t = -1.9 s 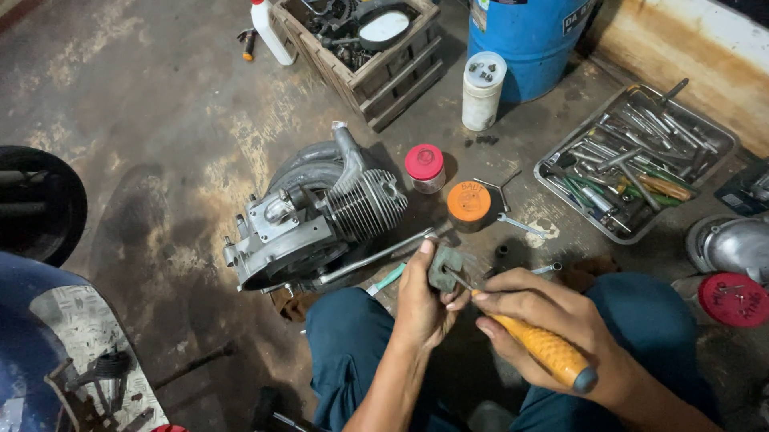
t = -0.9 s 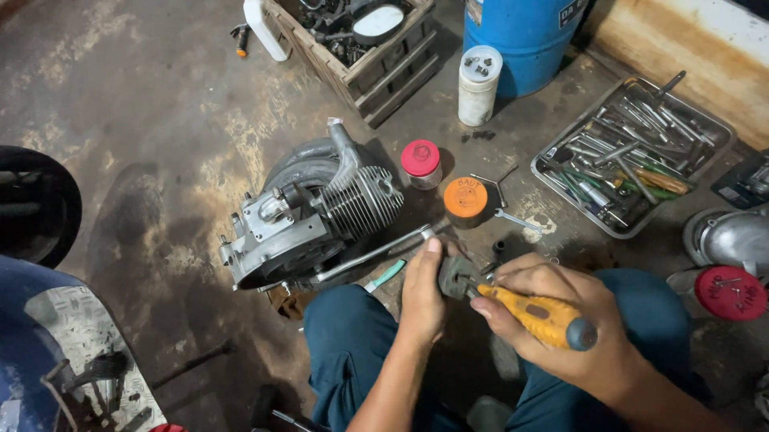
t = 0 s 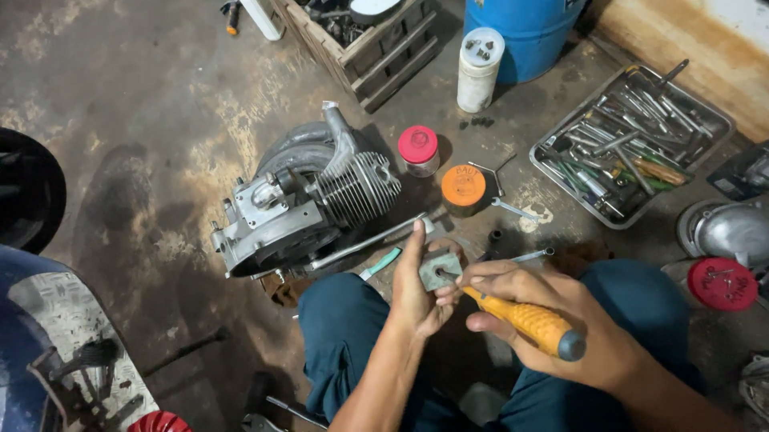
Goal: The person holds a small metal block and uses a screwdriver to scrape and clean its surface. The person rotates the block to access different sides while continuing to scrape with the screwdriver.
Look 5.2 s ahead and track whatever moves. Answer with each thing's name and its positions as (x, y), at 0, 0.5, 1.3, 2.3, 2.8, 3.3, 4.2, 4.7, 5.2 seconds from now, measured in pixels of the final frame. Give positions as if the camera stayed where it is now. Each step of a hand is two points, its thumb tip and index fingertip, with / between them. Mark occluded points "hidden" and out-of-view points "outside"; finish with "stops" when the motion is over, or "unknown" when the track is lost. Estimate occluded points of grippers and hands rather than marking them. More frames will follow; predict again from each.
small gray-green metal block with a hole: (440, 271) (434, 266) (439, 272) (455, 277) (452, 278) (454, 267) (451, 272) (458, 279) (462, 279)
orange-handled screwdriver: (519, 316) (490, 364) (561, 339) (538, 295) (551, 281) (519, 328) (602, 253) (589, 267) (586, 257)
left hand: (412, 225)/(453, 254) (405, 233)/(435, 246) (408, 234)/(443, 250) (436, 241)/(457, 257) (441, 241)/(461, 256) (437, 241)/(455, 247) (431, 235)/(457, 246) (443, 245)/(468, 256) (435, 246)/(458, 253)
right hand: (474, 331)/(483, 294) (456, 352)/(449, 322) (506, 332)/(522, 300) (483, 295)/(497, 277) (497, 286)/(508, 267) (467, 310)/(482, 297) (538, 276)/(569, 242) (492, 282)/(527, 257) (488, 276)/(499, 265)

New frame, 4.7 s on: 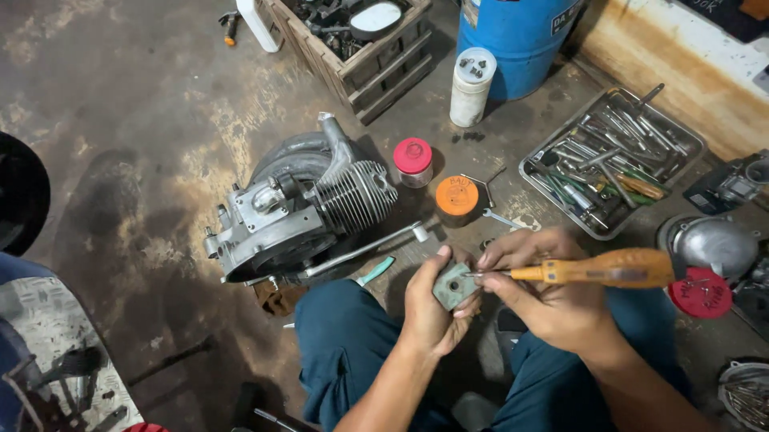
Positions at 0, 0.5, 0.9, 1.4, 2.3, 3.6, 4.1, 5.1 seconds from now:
orange-handled screwdriver: (580, 271) (578, 263) (576, 271) (570, 272) (573, 270) (586, 285) (584, 281) (562, 358)
left hand: (440, 253)/(464, 263) (432, 252)/(455, 260) (433, 255)/(455, 261) (436, 253)/(458, 259) (436, 254)/(455, 257) (424, 254)/(447, 260) (430, 253)/(455, 259) (420, 255)/(443, 257)
right hand: (489, 286)/(523, 262) (486, 281)/(496, 269) (484, 287)/(497, 274) (478, 288)/(491, 275) (481, 286)/(490, 272) (485, 285)/(500, 276) (484, 286)/(501, 271) (475, 303)/(514, 314)

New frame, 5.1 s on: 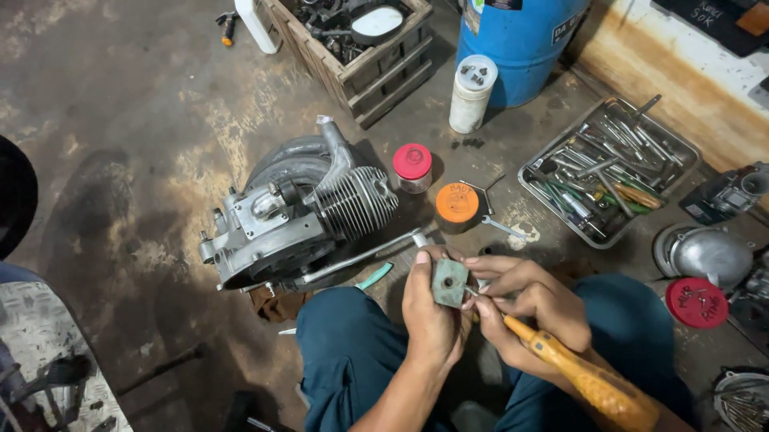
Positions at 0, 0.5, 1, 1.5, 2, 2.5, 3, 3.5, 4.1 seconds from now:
small gray-green metal block with a hole: (449, 283) (447, 286) (446, 287) (448, 290) (454, 292) (452, 291) (463, 302) (468, 297) (466, 284)
orange-handled screwdriver: (562, 359) (545, 371) (541, 375) (545, 376) (555, 369) (552, 360) (600, 330) (552, 310) (617, 304)
left hand: (420, 257)/(442, 259) (415, 262)/(441, 265) (415, 261)/(440, 267) (418, 259)/(443, 267) (426, 259)/(450, 267) (427, 259)/(451, 267) (441, 261)/(464, 274) (450, 257)/(472, 266) (435, 270)/(469, 254)
right hand: (477, 304)/(515, 316) (471, 310)/(504, 326) (470, 313)/(498, 326) (470, 311)/(504, 327) (475, 310)/(512, 326) (472, 299)/(503, 315) (540, 267)/(552, 241) (494, 264)/(487, 268) (526, 278)/(520, 268)

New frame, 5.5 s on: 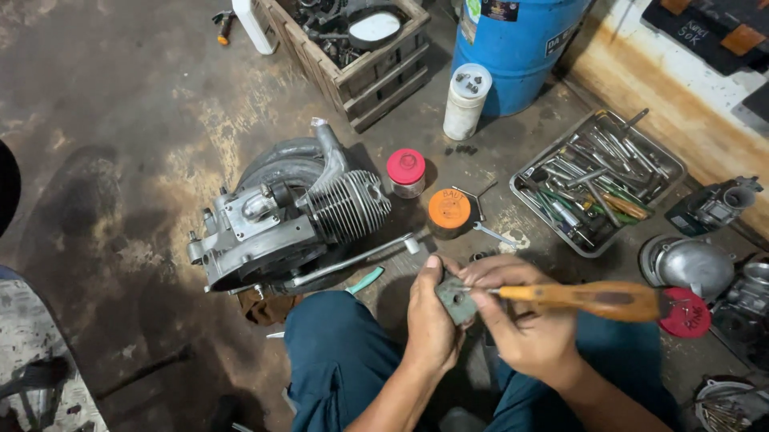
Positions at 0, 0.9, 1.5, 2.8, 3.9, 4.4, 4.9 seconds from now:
orange-handled screwdriver: (574, 296) (566, 300) (561, 308) (584, 296) (568, 305) (569, 305) (568, 315)
right hand: (474, 298)/(483, 285) (471, 300)/(482, 284) (464, 307)/(470, 294) (479, 297)/(492, 283) (471, 305)/(481, 290) (468, 304)/(480, 290) (475, 301)/(493, 290)

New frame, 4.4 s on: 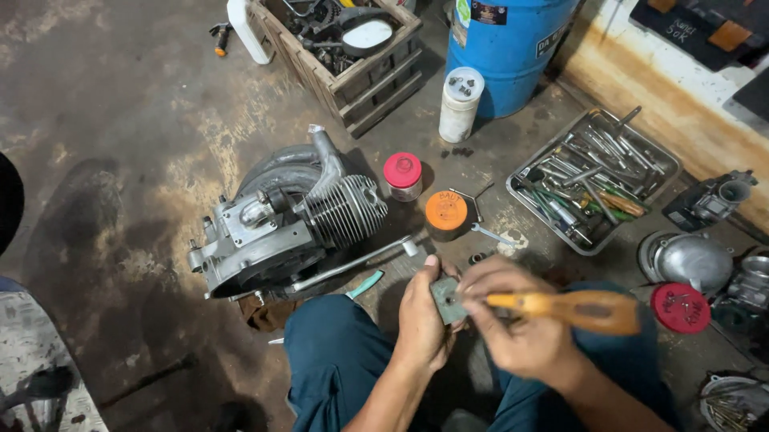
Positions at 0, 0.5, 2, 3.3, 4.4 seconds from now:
orange-handled screwdriver: (561, 306) (561, 316) (555, 327) (555, 343) (530, 374)
left hand: (424, 261)/(451, 275) (415, 263)/(442, 274) (414, 266)/(442, 276) (410, 265)/(438, 273) (402, 263)/(435, 272)
right hand: (462, 307)/(473, 293) (469, 304)/(486, 292) (463, 302)/(476, 292) (457, 305)/(473, 296) (459, 325)/(491, 336)

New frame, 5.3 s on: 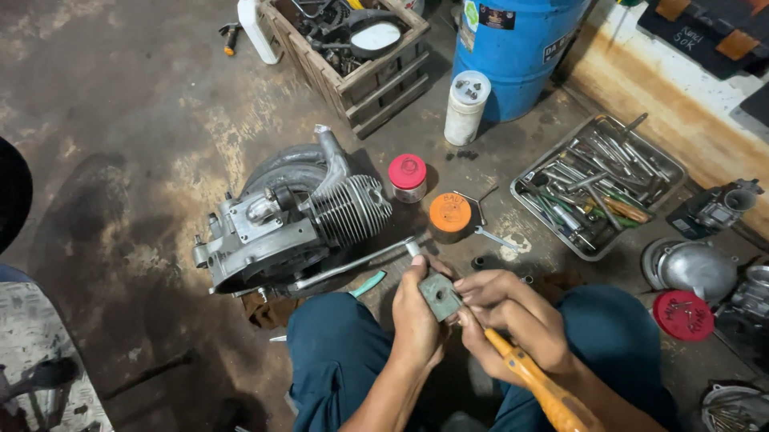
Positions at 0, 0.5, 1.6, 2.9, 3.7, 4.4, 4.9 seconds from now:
small gray-green metal block with a hole: (440, 295) (438, 296) (446, 296) (472, 279) (453, 280) (460, 281) (464, 281)
orange-handled screwdriver: (530, 373) (534, 367) (525, 303) (550, 318) (581, 334) (588, 339) (582, 356)
left hand: (413, 263)/(442, 273) (413, 263)/(440, 271) (425, 243)/(445, 275) (470, 310)/(464, 251) (455, 294)/(456, 245) (464, 302)/(466, 254) (464, 300)/(464, 254)
right hand: (464, 321)/(489, 334) (460, 316)/(488, 328) (476, 266)/(465, 273) (492, 282)/(484, 265) (491, 308)/(501, 297) (488, 311)/(502, 302) (486, 314)/(501, 307)

